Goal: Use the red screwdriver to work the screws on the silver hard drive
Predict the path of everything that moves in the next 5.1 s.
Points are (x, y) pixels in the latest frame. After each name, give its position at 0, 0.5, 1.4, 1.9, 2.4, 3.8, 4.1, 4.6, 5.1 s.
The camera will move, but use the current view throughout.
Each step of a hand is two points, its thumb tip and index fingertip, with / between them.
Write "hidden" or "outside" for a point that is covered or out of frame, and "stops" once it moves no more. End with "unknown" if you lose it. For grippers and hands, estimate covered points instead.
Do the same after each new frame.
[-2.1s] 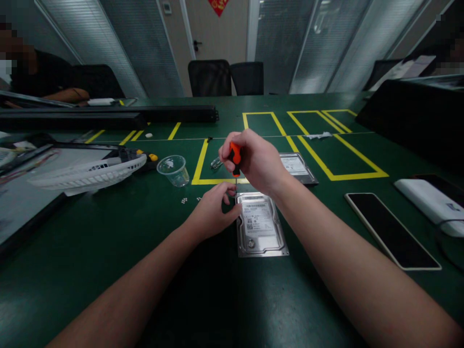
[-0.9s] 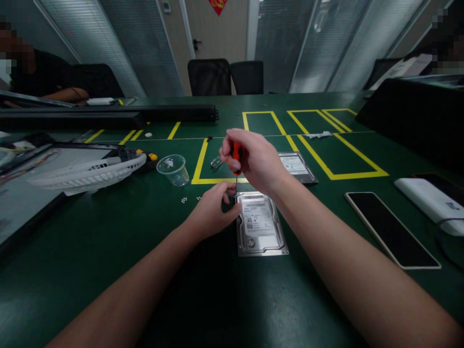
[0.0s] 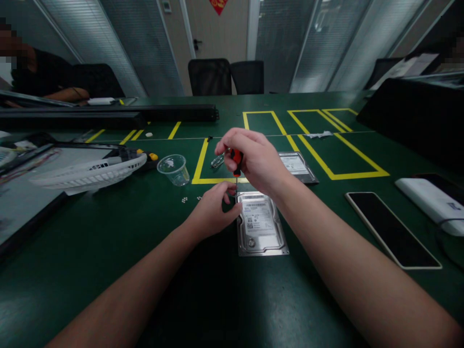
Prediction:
right hand: (222, 140)/(223, 152) (222, 134)/(231, 150) (226, 140)/(228, 153) (223, 142)/(230, 153) (233, 133)/(234, 158) (226, 139)/(234, 149) (234, 131)/(237, 160) (226, 141)/(229, 155) (225, 143)/(226, 157)

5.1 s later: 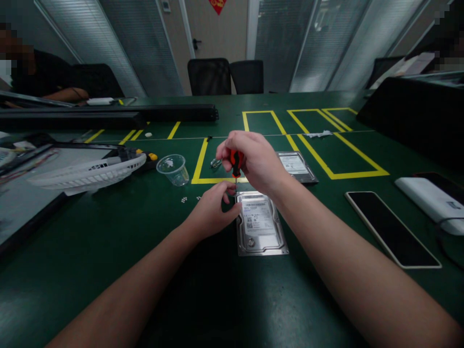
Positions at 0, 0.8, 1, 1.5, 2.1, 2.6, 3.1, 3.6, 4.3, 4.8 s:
right hand: (224, 143)/(225, 156) (230, 133)/(232, 158) (228, 135)/(227, 156) (223, 141)/(224, 155) (224, 143)/(228, 153) (234, 134)/(236, 161) (222, 144)/(226, 156) (220, 144)/(223, 158) (231, 133)/(235, 161) (222, 144)/(227, 156)

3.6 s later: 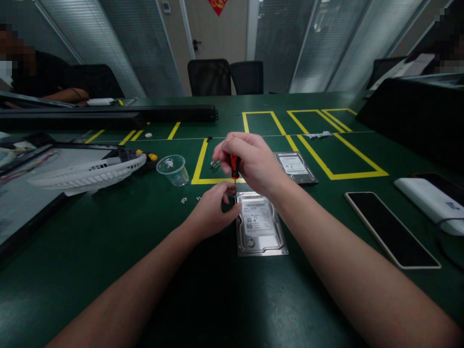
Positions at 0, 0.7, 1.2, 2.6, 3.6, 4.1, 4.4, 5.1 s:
right hand: (220, 145)/(223, 159) (230, 134)/(234, 162) (222, 145)/(227, 157) (233, 136)/(237, 164) (224, 138)/(232, 162) (223, 143)/(225, 160) (219, 146)/(228, 154) (221, 144)/(226, 163)

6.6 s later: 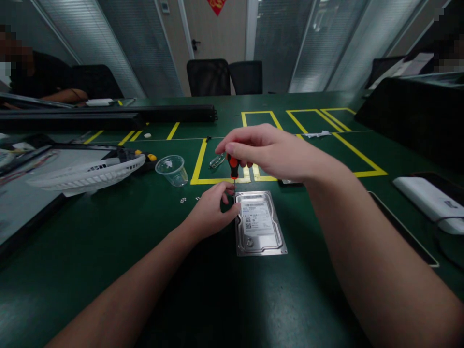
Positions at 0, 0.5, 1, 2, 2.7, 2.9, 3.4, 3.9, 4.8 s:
right hand: (224, 148)/(219, 159) (224, 150)/(235, 158) (223, 143)/(244, 152) (232, 160)/(231, 162) (225, 168)/(227, 165) (227, 165)/(227, 165) (221, 163)/(229, 165) (234, 160)/(223, 159) (222, 163)/(222, 163)

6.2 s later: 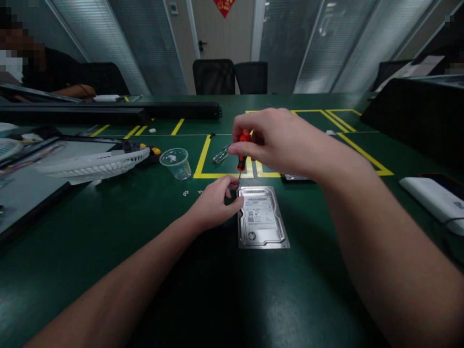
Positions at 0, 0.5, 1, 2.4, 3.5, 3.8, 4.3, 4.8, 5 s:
right hand: (230, 150)/(237, 149) (231, 149)/(233, 147) (242, 156)/(227, 151) (233, 156)/(240, 150) (239, 149)/(226, 147) (233, 152)/(234, 148) (232, 151)/(233, 153) (246, 153)/(229, 148) (240, 151)/(230, 146)

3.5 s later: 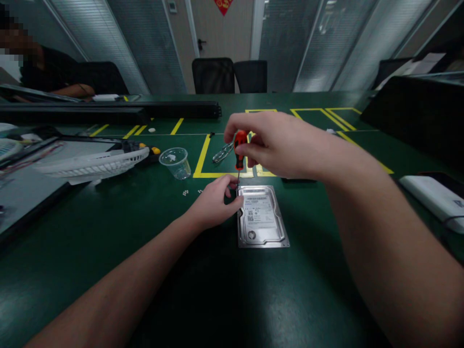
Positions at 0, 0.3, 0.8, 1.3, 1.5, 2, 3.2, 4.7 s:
right hand: (239, 149)/(227, 147) (233, 152)/(234, 147) (233, 151)/(234, 153) (246, 152)/(229, 148) (240, 151)/(230, 146) (242, 149)/(238, 148) (239, 148)/(237, 151) (239, 142)/(233, 145)

